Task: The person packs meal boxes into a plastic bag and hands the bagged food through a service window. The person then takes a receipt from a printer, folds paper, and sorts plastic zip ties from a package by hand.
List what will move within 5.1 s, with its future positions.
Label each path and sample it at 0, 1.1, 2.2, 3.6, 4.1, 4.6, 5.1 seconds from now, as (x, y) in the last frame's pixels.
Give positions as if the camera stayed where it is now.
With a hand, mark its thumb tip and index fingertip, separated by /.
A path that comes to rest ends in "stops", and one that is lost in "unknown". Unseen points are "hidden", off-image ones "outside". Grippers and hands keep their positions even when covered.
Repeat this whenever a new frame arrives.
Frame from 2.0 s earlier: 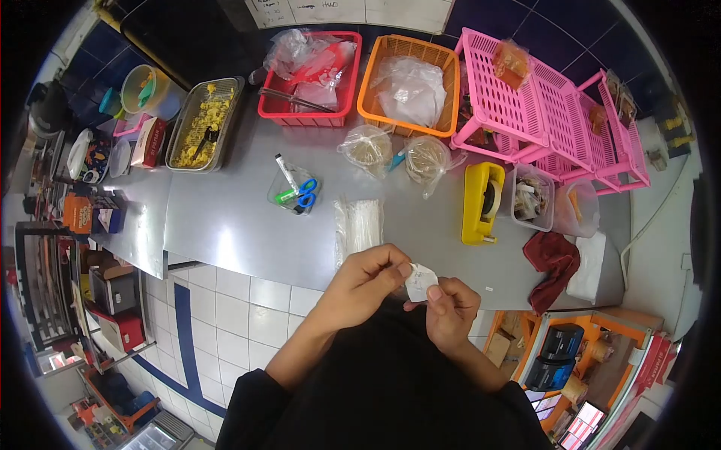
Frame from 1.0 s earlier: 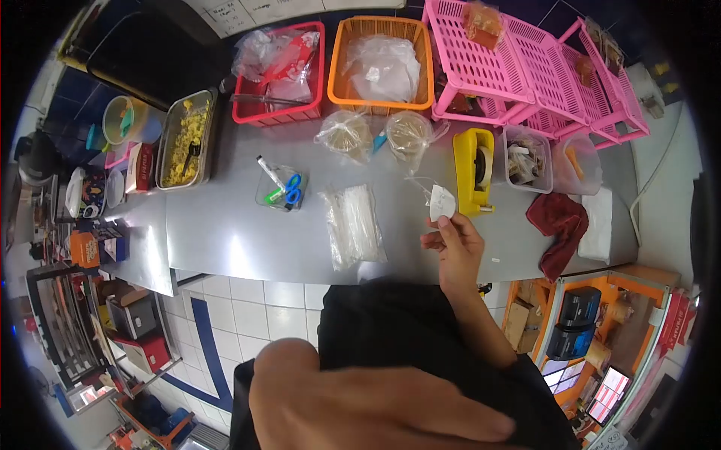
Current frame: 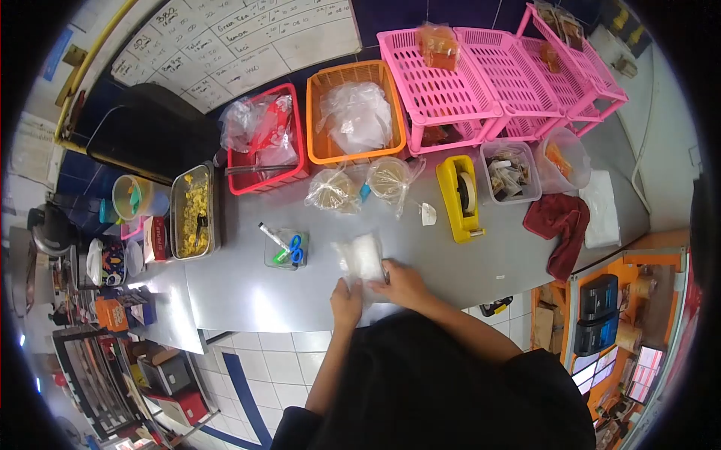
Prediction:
clear plastic zip tie bag: (360, 260) (358, 276) (372, 280) (379, 285) (378, 284) stops
bundle of white zip ties: (367, 258) (379, 272) (372, 278) (374, 288) stops
left hand: (358, 281)/(346, 280) (336, 281)/(341, 287) (377, 291)/(369, 297) (354, 270)/(381, 267) (353, 270)/(380, 264) stops
right hand: (379, 276)/(389, 267) (391, 276)/(400, 272) (378, 298)/(384, 284) (385, 298)/(390, 280) (379, 298)/(384, 281) (376, 294)/(378, 277) (372, 291)/(378, 277)

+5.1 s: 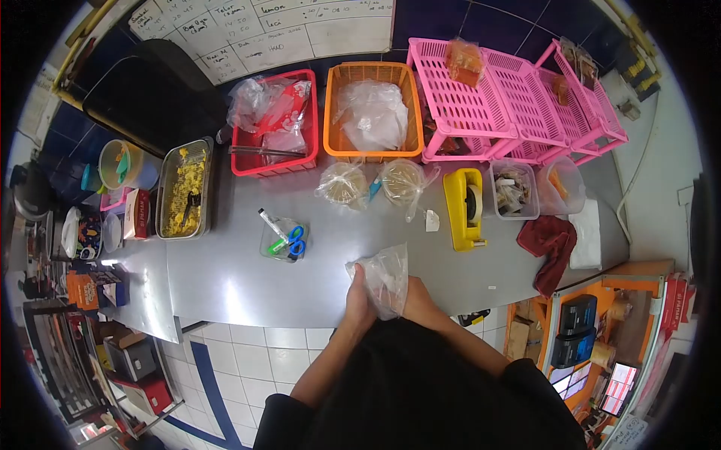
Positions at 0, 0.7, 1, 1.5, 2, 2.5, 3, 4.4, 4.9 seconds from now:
clear plastic zip tie bag: (383, 280) (380, 279) (381, 281) (370, 282) (359, 284) (359, 301) (355, 315) (348, 315) (350, 297)
bundle of white zip ties: (384, 285) (380, 282) (381, 283) (369, 286) (359, 287) (363, 307) (384, 304) (353, 330) (361, 283)
left hand: (356, 266)/(382, 261) (349, 266)/(373, 259) (350, 266)/(374, 262) (338, 269)/(363, 261) (329, 268)/(354, 262) (345, 275)/(336, 261) (350, 292)/(338, 303) (331, 302)/(351, 290) (335, 282)/(344, 284)
right hand: (378, 291)/(382, 276) (375, 293)/(376, 276) (377, 293)/(379, 277) (372, 297)/(369, 288) (362, 299)/(364, 291) (356, 303)/(354, 301) (402, 259)/(407, 286) (341, 341)/(336, 344) (354, 283)/(348, 284)

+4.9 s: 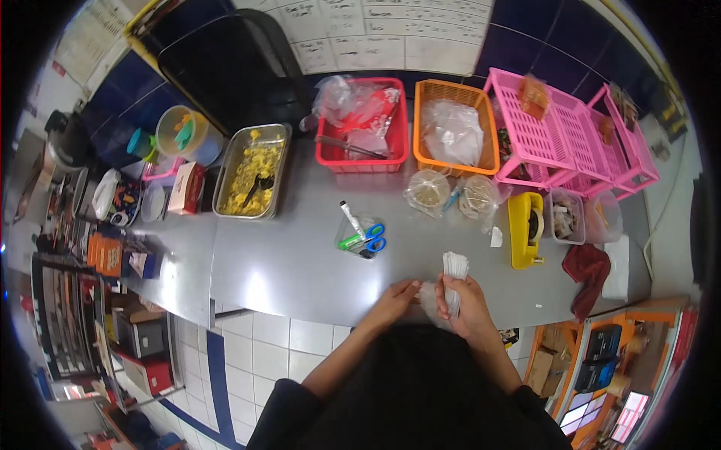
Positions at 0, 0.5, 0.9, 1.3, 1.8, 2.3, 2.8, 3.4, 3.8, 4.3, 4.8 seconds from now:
clear plastic zip tie bag: (426, 297) (464, 271) stops
bundle of white zip ties: (454, 279) (425, 284) (414, 296) (418, 298) (426, 294) (431, 291) (437, 285) (433, 287) (431, 287) (437, 289) (431, 292)
clear holder with scissors and markers: (360, 236) (379, 259) (392, 276) stops
left hand: (413, 281)/(417, 285) (362, 264)/(354, 257) (396, 294)/(399, 295) (396, 293)/(402, 298) (390, 285)/(396, 288) (392, 287)/(398, 290) (387, 282)/(393, 285) (388, 274)/(381, 275) (371, 316)/(365, 314) (369, 305)/(363, 307) (416, 292)/(418, 294)
right hand: (449, 277)/(440, 279) (416, 283)/(412, 286) (402, 300)/(399, 300) (406, 297)/(400, 299) (414, 294)/(407, 294) (416, 293)/(414, 295) (423, 288)/(420, 290) unknown

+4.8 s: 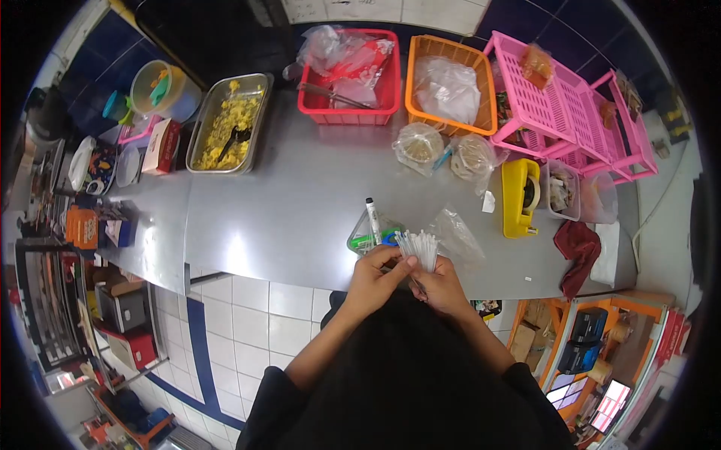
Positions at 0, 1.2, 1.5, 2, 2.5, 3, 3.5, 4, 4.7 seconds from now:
bundle of white zip ties: (421, 254) (429, 253) (429, 252) (431, 249) (426, 251) (426, 250) (436, 245) (424, 248) (424, 247)
small bunch of white zip ties: hidden (400, 253) (400, 253) (386, 247) hidden hidden hidden hidden hidden
left hand: (405, 253)/(406, 256) (401, 249)/(403, 250) (401, 249)/(404, 250) (380, 233)/(384, 240) (384, 232)/(375, 237) (407, 254)/(410, 258) (388, 244)/(392, 247) (391, 243)/(389, 243) (376, 230)/(372, 238)
right hand: (411, 261)/(402, 262) (413, 256)/(404, 261) (414, 256)/(405, 260) (418, 251)/(409, 257) (418, 257)/(406, 258) (416, 256)/(405, 256) (425, 250)/(417, 256) (414, 254)/(407, 255) (415, 253)/(405, 255)

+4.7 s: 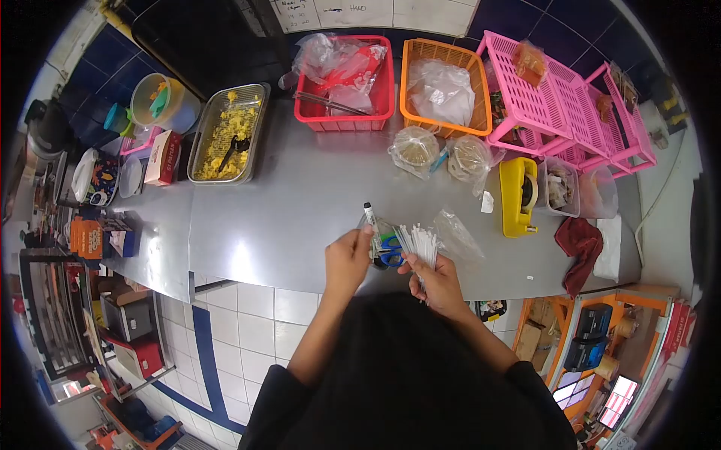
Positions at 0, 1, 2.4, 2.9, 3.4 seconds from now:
left hand: (374, 234)/(371, 242) (375, 252)/(379, 248) (379, 265)/(358, 228) (378, 242)/(373, 242) (370, 231)/(377, 234)

